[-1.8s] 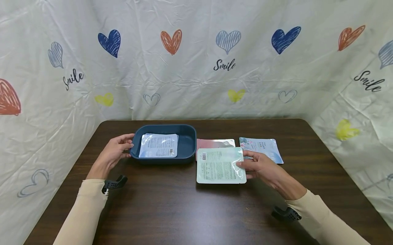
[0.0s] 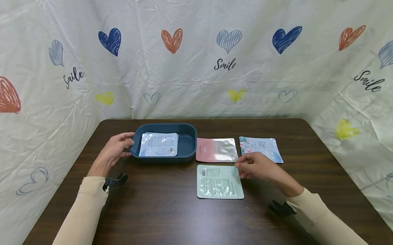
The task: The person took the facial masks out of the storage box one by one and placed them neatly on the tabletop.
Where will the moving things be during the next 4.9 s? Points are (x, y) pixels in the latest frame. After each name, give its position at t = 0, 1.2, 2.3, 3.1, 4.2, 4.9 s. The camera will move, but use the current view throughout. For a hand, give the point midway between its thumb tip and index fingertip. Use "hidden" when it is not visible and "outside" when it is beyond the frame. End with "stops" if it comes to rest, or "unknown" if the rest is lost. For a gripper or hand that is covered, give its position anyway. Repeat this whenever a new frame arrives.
right hand: (241, 167) (201, 136) (177, 132) (174, 136) (177, 133) (169, 143)

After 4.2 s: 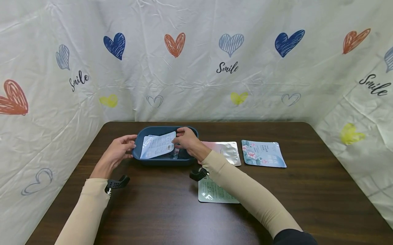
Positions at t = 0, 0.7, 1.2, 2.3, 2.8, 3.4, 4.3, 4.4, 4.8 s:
light blue mask packet with text and barcode: (158, 145) (158, 146) (160, 144) (186, 143) (207, 149) (231, 158) (261, 174) (265, 176) (273, 185)
right hand: (179, 136) (171, 145) (176, 141) (206, 139) (226, 145) (251, 155) (282, 172) (285, 173) (294, 181)

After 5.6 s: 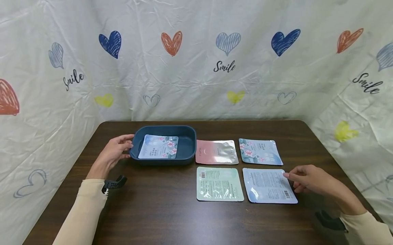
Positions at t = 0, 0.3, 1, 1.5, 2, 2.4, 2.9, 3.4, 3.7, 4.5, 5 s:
blue floral facial mask packet: (159, 147) (159, 147) (159, 147) (159, 147) (159, 147) (159, 147) (158, 146) (156, 144) (155, 145) (159, 144) (166, 142)
right hand: (292, 178) (280, 166) (238, 148) (205, 138) (189, 133) (178, 134) (174, 138) (177, 134) (171, 139) (174, 138) (182, 134)

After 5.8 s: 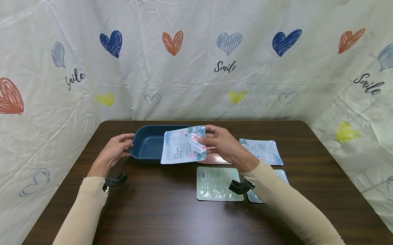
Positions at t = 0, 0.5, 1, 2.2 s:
blue floral facial mask packet: (184, 145) (199, 153) (209, 166) (220, 217)
right hand: (202, 136) (219, 144) (230, 156) (238, 204)

